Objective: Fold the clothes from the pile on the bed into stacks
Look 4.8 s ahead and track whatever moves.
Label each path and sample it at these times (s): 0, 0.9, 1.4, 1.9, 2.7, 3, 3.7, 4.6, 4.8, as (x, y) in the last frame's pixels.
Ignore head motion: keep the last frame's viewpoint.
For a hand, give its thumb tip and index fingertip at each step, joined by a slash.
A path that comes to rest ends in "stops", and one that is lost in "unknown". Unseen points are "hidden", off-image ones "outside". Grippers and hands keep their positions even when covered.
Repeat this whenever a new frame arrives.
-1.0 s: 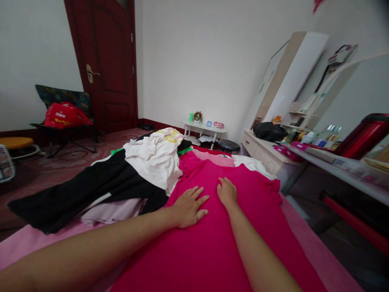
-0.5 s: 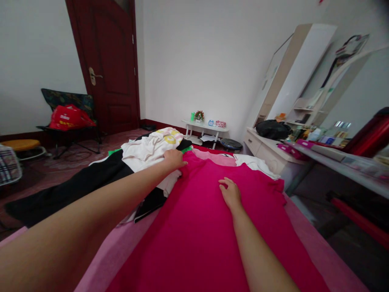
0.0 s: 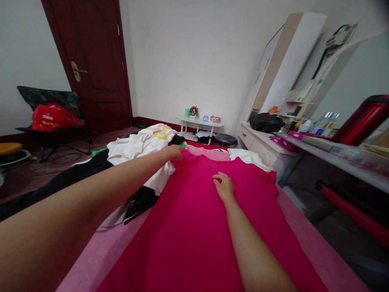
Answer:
magenta shirt: (204, 219) (213, 232) (223, 230) (227, 217) (228, 216) (229, 213) (229, 208) (229, 212) (233, 211)
right hand: (216, 180)/(212, 177) (212, 178)/(218, 174) (227, 164)/(228, 166) (230, 167)/(232, 169) (239, 174)/(239, 166) (244, 175)/(249, 169) (216, 163)/(223, 160) (225, 169)/(222, 164) (240, 170)/(246, 166)

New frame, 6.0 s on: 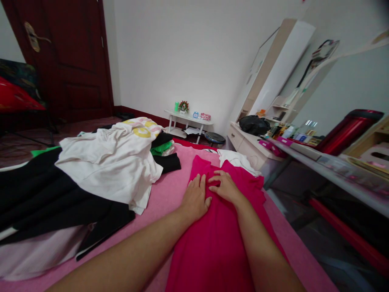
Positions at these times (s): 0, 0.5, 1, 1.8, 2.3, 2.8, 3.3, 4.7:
magenta shirt: (220, 227) (222, 226) (223, 228) (221, 228) (223, 227) (220, 226) (213, 228) (211, 244)
left hand: (210, 198)/(206, 177) (210, 198)/(207, 184) (211, 198)/(213, 186) (211, 198)/(212, 188) (212, 198)/(213, 188) (212, 198)/(212, 187) (210, 198)/(211, 186) (211, 204)/(213, 190)
right hand: (210, 188)/(208, 182) (226, 187)/(219, 180) (224, 186)/(229, 189) (220, 181)/(216, 177) (258, 183)/(270, 190) (258, 182)/(256, 180) (225, 175)/(223, 172) (211, 195)/(209, 182)

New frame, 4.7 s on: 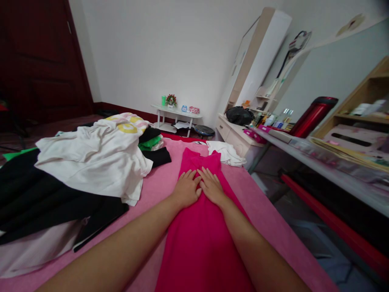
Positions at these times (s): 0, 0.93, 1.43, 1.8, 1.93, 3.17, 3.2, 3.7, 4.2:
magenta shirt: (202, 223) (208, 238) (201, 235) (202, 232) (204, 232) (203, 222) (202, 220) (193, 212) (192, 211)
left hand: (201, 190)/(202, 177) (204, 181)/(210, 174) (205, 164)/(206, 165) (198, 168)/(202, 168) (194, 175)/(200, 174) outside outside (193, 166)/(190, 162) (192, 157)/(190, 160)
right hand: (201, 182)/(198, 171) outside/(286, 258) unknown

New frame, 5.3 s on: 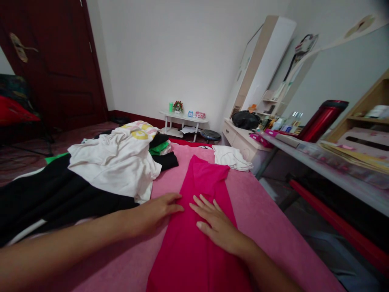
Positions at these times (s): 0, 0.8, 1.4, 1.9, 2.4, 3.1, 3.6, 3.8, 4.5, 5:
magenta shirt: (198, 225) (205, 204) (209, 191) (202, 230) (201, 228) (199, 223) (230, 147) (208, 188) stops

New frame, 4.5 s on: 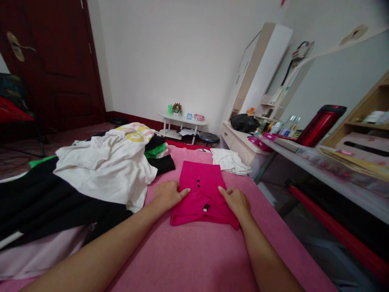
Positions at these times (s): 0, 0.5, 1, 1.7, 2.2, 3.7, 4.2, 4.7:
magenta shirt: (204, 195) (204, 195) (204, 197) (205, 186) (208, 188) hidden (232, 145) hidden
left hand: (190, 189)/(177, 194) (189, 191)/(179, 195) (186, 192)/(179, 195) (212, 207)/(215, 193) (211, 207)/(215, 210) (187, 194)/(191, 187) (192, 198)/(197, 193) (193, 197)/(198, 192)
right hand: (219, 187)/(225, 196) (226, 210)/(236, 210) (230, 212)/(239, 218) (210, 184)/(208, 184) (209, 193)/(209, 186) unknown

